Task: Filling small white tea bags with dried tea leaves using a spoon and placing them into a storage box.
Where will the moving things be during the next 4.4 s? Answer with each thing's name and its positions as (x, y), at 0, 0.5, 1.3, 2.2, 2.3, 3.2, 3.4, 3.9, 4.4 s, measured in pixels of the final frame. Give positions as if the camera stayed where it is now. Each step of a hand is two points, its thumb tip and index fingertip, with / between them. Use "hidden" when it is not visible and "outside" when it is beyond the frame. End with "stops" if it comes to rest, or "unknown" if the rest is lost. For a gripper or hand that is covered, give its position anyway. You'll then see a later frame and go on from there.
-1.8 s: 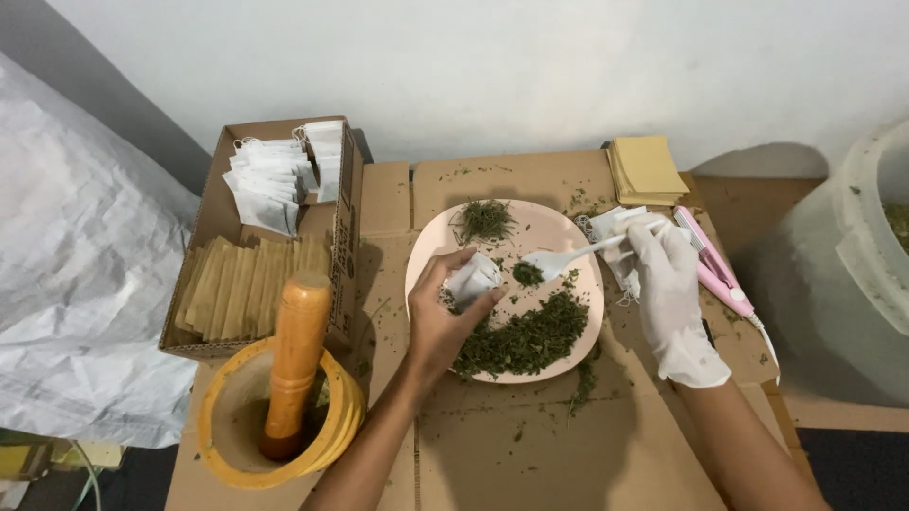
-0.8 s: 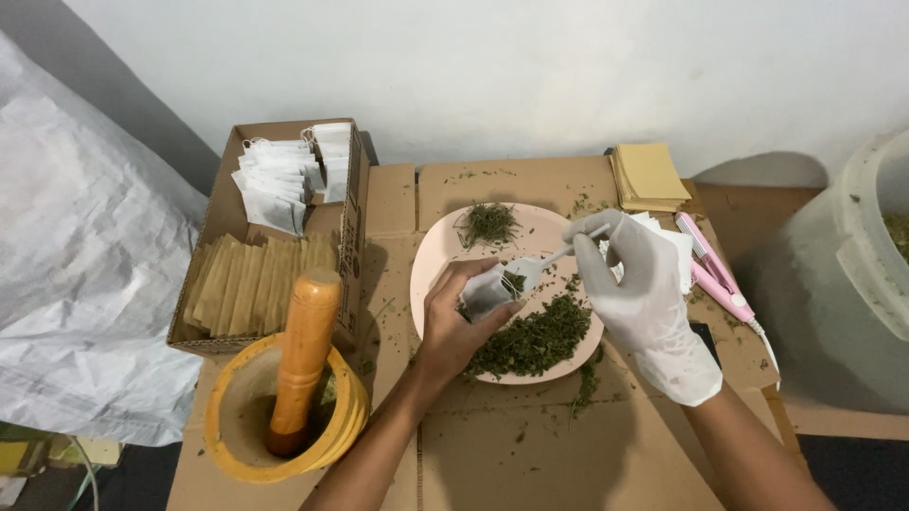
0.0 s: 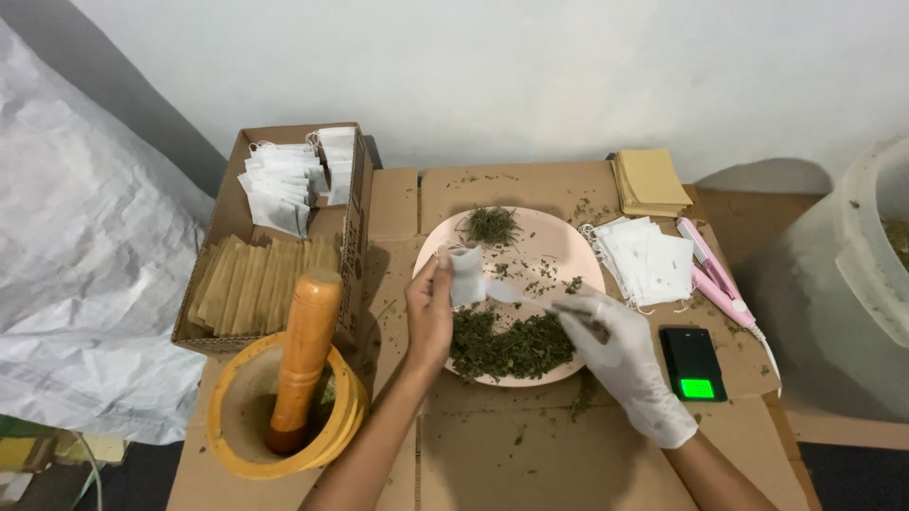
white plastic spoon: (527, 301) (559, 320) stops
small white tea bag: (466, 277) (542, 287) (544, 296) (551, 295) (556, 294) (711, 340) (717, 343) stops
left hand: (445, 256)/(469, 249) (559, 280)/(563, 274) (533, 295)/(526, 298) (562, 319)/(567, 291) (559, 317)/(566, 291) (688, 317)/(682, 320) (697, 319)/(691, 317) (708, 311)/(693, 307) (699, 316)/(702, 301)
right hand: (561, 318)/(555, 307) (554, 288)/(561, 280) (567, 291)/(568, 293) (580, 287)/(582, 286) (583, 285)/(587, 278) (746, 346)/(755, 341) (751, 347)/(762, 346) (780, 359)/(775, 357) (779, 359)/(773, 359)

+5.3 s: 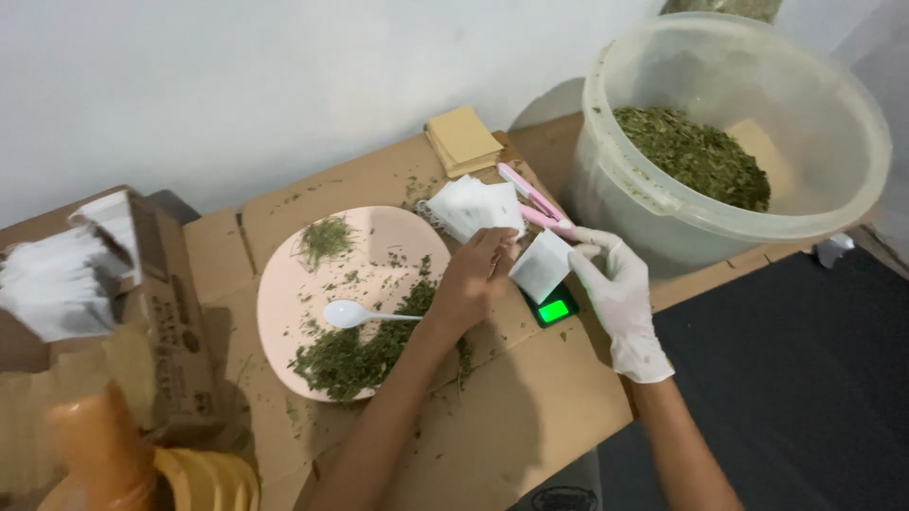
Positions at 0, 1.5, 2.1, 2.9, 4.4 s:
small white tea bag: (543, 265) (61, 282) (70, 304) stops
left hand: (516, 254)/(516, 232) (36, 304)/(16, 282) (26, 353)/(2, 305) (23, 322)/(6, 293) (33, 326)/(4, 290)
right hand: (568, 253)/(567, 227) (77, 289)/(74, 257) (98, 323)/(105, 293) (47, 281)/(70, 276) (106, 295)/(110, 268)

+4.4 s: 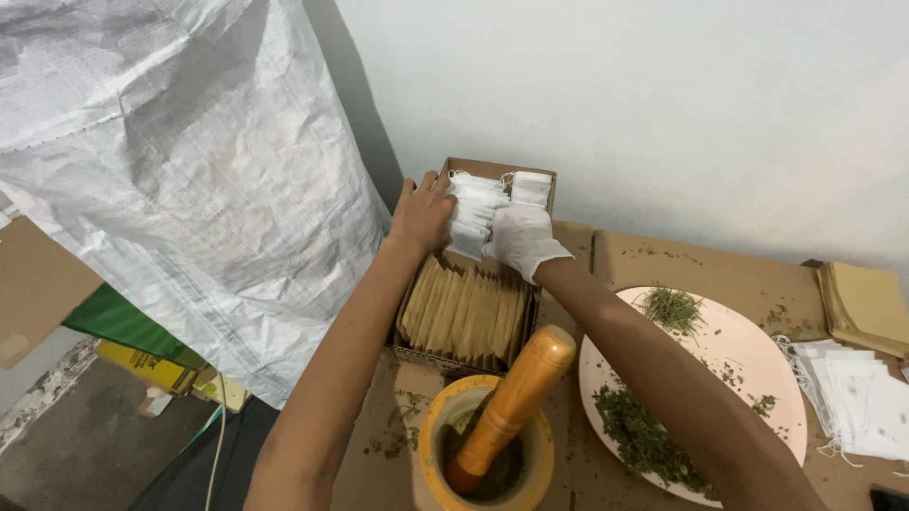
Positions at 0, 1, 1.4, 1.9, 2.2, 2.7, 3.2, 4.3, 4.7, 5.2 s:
small white tea bag: hidden hidden hidden hidden outside outside outside (741, 394) (758, 402) (750, 413)
left hand: (445, 236)/(448, 204) (465, 200)/(473, 180) (600, 186)/(601, 173) (836, 371)/(830, 357) (848, 416)/(874, 410) (831, 407)/(858, 395) outside (746, 399)/(724, 389) (772, 412)/(752, 403) (764, 402)/(753, 408)
right hand: (489, 242)/(503, 226) (518, 231)/(525, 219) (639, 255)/(638, 233) (872, 424)/(883, 409) outside outside outside (754, 411)/(771, 382) (762, 419)/(775, 405) (742, 438)/(746, 424)

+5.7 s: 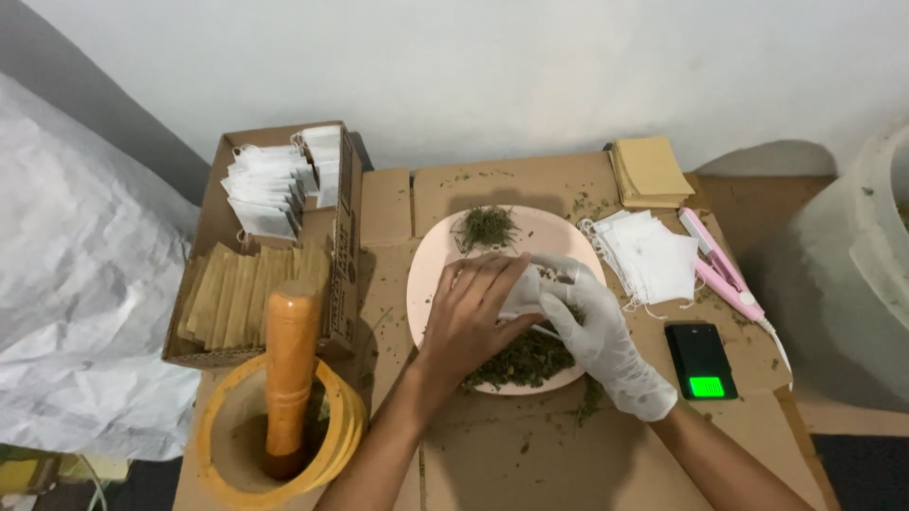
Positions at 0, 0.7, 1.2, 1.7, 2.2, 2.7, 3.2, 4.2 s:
white plastic spoon: (541, 329) (541, 329) (508, 298) (513, 320) (531, 280) (527, 313) (571, 280) (539, 305)
small white tea bag: (523, 292) (482, 280) (430, 288) (433, 286) (434, 287) (439, 284) (457, 285) (457, 286)
left hand: (540, 315)/(530, 256) (496, 277)/(480, 255) (456, 281)/(429, 259) (459, 282)/(430, 261) (458, 282)/(429, 259) (462, 282)/(436, 258) (479, 289)/(455, 264) (478, 291)/(455, 265)
right hand: (537, 286)/(522, 291) (549, 287)/(539, 289) (515, 311)/(524, 303) (530, 324)/(527, 327) (552, 287)/(553, 275) (546, 304)/(535, 307) (590, 282)/(591, 278) (551, 305)/(551, 293)

